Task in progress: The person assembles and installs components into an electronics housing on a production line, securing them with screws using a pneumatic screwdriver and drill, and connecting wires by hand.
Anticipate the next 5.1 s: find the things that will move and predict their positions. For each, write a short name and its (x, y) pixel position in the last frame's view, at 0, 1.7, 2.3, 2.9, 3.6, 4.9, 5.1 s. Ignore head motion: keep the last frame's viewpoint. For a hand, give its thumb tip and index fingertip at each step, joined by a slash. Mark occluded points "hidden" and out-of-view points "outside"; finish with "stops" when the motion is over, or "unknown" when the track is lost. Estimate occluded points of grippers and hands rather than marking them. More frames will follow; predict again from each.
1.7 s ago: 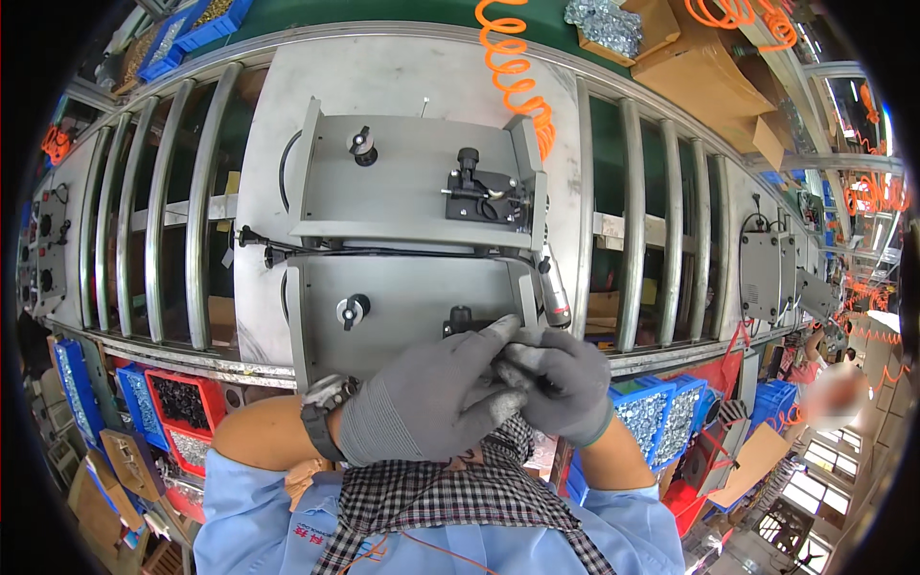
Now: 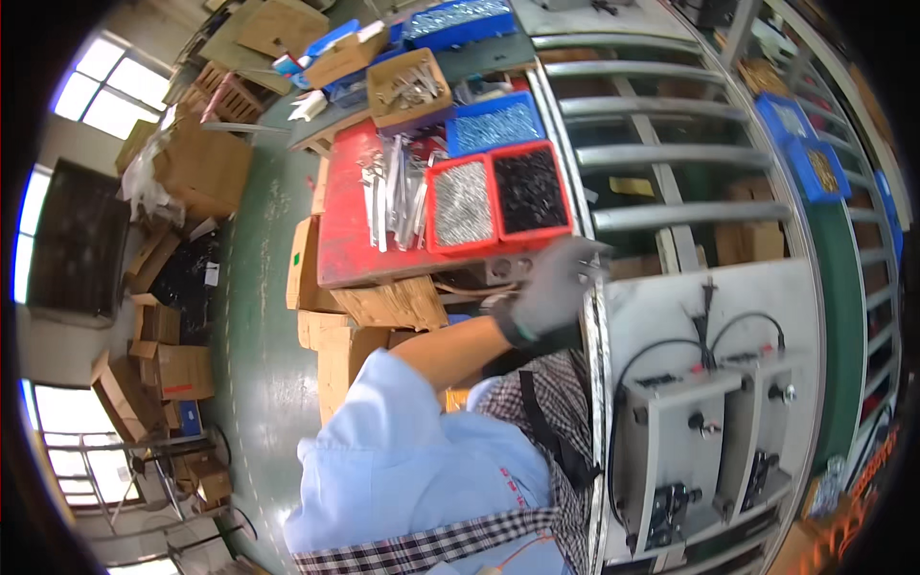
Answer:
silver pneumatic screwdriver: hidden (725, 558) outside outside outside outside outside
small silver screws: hidden hidden (706, 477) (687, 488) (683, 460) (683, 474) (690, 489)
left hand: (595, 274)/(599, 247) (465, 199)/(471, 192) (711, 480)/(692, 494) (705, 474)/(681, 496) (699, 451)/(695, 460) (691, 468)/(683, 477) (695, 485)/(678, 497)
right hand: outside (713, 555)/(724, 535) outside outside outside outside outside

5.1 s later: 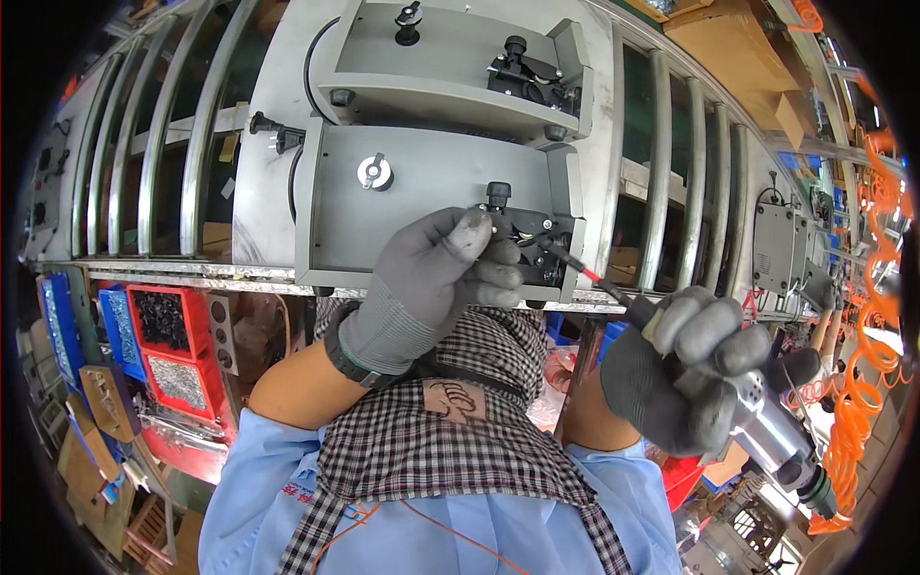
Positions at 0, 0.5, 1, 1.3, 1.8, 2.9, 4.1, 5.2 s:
silver pneumatic screwdriver: (743, 402) (733, 370) (736, 364) (752, 359) (734, 327) (734, 319) (724, 296) (738, 369)
small silver screws: (486, 211) (501, 220) (501, 230) (479, 228) (443, 224) hidden (441, 220) (490, 210)
left hand: (475, 209)/(499, 227) (492, 215)/(513, 233) (496, 215)/(520, 235) (462, 199)/(497, 210) (428, 222)/(460, 201) (436, 226)/(459, 203) (421, 203)/(452, 223) (489, 209)/(516, 231)
right hand: (714, 399)/(717, 343) (706, 381)/(705, 320) (706, 366)/(704, 316) (726, 350)/(728, 300) (686, 290)/(681, 278) (678, 296)/(688, 248) (634, 264)/(694, 215) (694, 373)/(703, 318)

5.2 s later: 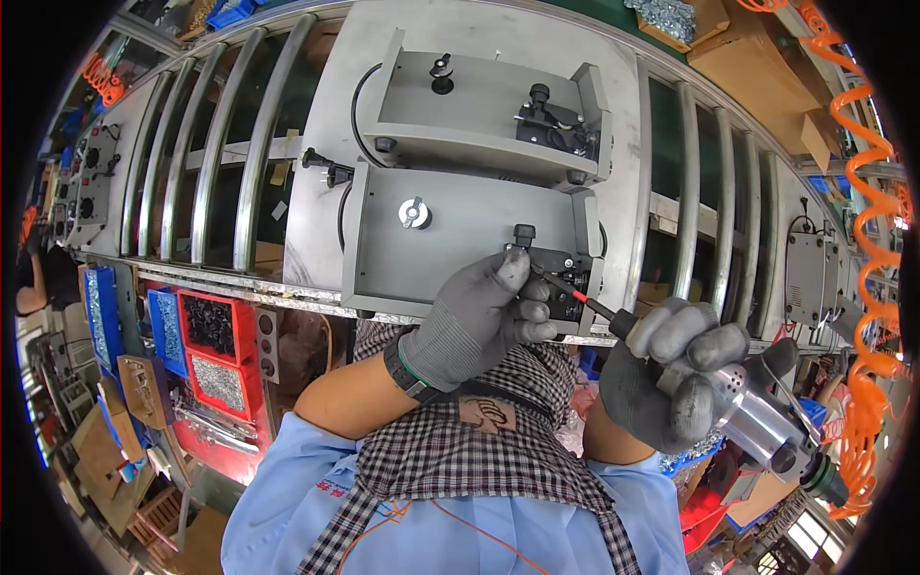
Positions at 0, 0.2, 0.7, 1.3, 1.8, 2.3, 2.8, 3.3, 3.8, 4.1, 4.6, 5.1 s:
silver pneumatic screwdriver: (732, 400) (743, 372) (752, 370) (814, 262) (760, 137) (739, 125) (735, 125) (719, 116) (759, 161) (763, 163) (768, 144) (758, 156)
small silver screws: (517, 250) (528, 249) (538, 243) hidden hidden hidden hidden hidden hidden hidden hidden hidden
left hand: (515, 249)/(542, 269) (521, 240)/(548, 263) (532, 234)/(552, 263) (512, 149)/(541, 159) (523, 48)/(528, 53) (543, 56)/(540, 55) (549, 58)/(549, 61) (561, 107)/(561, 101) (571, 146)/(569, 130) (570, 150)/(567, 133) (565, 140)/(574, 112) (556, 123)/(556, 115)
right hand: (688, 403)/(700, 350) (702, 379)/(711, 327) (712, 372)/(718, 324) (794, 241)/(779, 199) (697, 109)/(727, 83) (677, 115)/(684, 93) (663, 110)/(686, 76) (645, 107)/(657, 85) (721, 141)/(714, 112) (729, 145)/(719, 112) (732, 132)/(723, 100) (691, 127)/(736, 95)

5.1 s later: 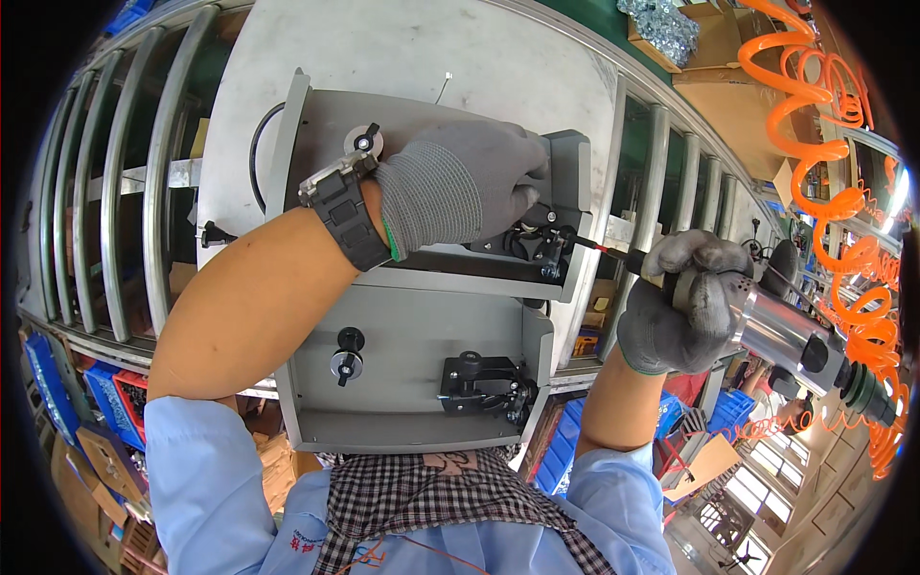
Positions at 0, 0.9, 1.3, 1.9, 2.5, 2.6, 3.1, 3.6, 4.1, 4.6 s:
silver pneumatic screwdriver: (753, 319) (744, 341) (740, 318) (620, 185) (213, 480) (216, 458) (230, 449) hidden hidden hidden
gray metal electronics housing: (434, 193) (434, 193) (434, 193) (434, 193) (434, 193) (434, 193) (434, 193) (385, 169) (452, 100) (510, 140)
left hand: (523, 189)/(522, 169) (522, 193)/(517, 177) (525, 189)/(523, 171) (590, 205)/(611, 136) (215, 451)/(211, 450) (224, 434)/(220, 434) (229, 406)/(229, 384) (320, 204)/(304, 173) (334, 146)/(323, 134) (307, 182)/(310, 170)
right hand: (701, 289)/(760, 234) (691, 312)/(701, 260) (671, 301)/(745, 236) (698, 158)/(686, 131) (401, 421)/(354, 414) (411, 414)/(369, 409) (444, 411)/(435, 393) (453, 121)/(458, 92) (499, 119)/(515, 76) (503, 153)/(494, 109)

